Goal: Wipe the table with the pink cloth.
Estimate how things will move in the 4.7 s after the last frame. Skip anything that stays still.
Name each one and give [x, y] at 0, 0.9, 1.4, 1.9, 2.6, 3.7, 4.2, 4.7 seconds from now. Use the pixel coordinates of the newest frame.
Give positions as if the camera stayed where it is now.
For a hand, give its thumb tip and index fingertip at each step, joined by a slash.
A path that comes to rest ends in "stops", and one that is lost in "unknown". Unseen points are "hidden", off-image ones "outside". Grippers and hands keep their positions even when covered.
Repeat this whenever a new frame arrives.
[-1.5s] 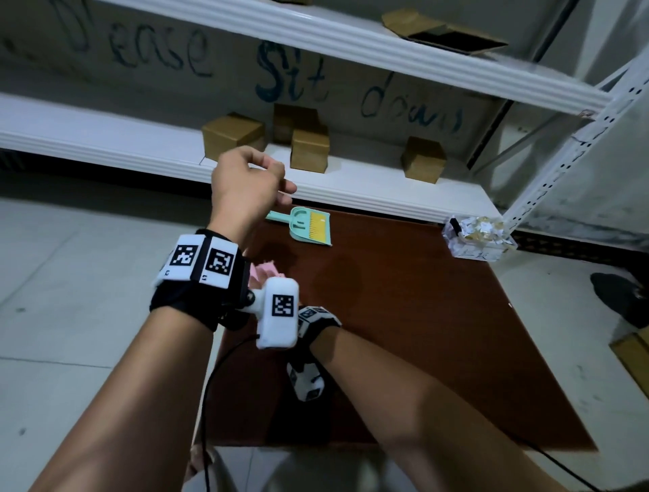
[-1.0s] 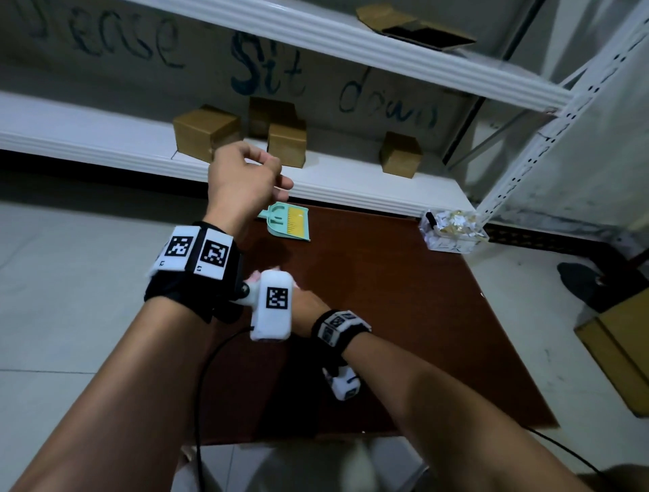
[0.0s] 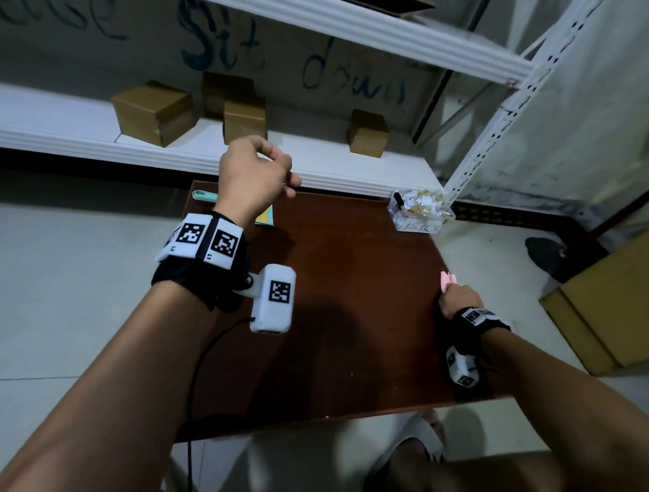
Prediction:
pink cloth: [448, 281] [342, 274] [283, 293] [179, 327] [382, 309] [425, 327] [318, 357] [138, 407]
left hand: [282, 158]/[283, 159] [250, 165]/[251, 166] [193, 159]/[197, 160] [202, 197]/[204, 202] [288, 254]/[276, 258] [271, 248]/[264, 250] [239, 226]/[233, 227] [252, 215]/[248, 217]
right hand: [447, 295]/[451, 287] [333, 296]/[339, 269] unknown

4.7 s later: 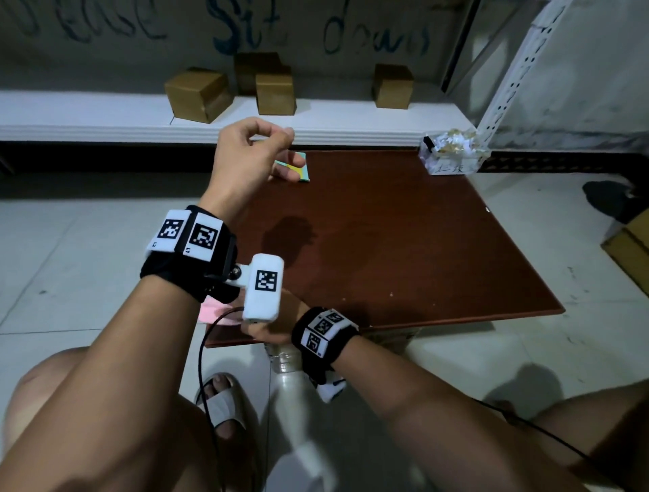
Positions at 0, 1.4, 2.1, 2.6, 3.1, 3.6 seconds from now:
pink cloth: [218, 312] [526, 267] [456, 275] [308, 285] [206, 311] [293, 256]
left hand: [289, 128]/[286, 134] [325, 142]/[322, 145] [333, 149]/[327, 152] [283, 148]/[283, 150] [246, 129]/[242, 135] [238, 115]/[236, 125]
right hand: [257, 323]/[255, 304] [519, 284]/[522, 272] [423, 297]/[435, 295] [288, 315]/[301, 285] [224, 331]/[214, 317] [301, 275]/[280, 251]

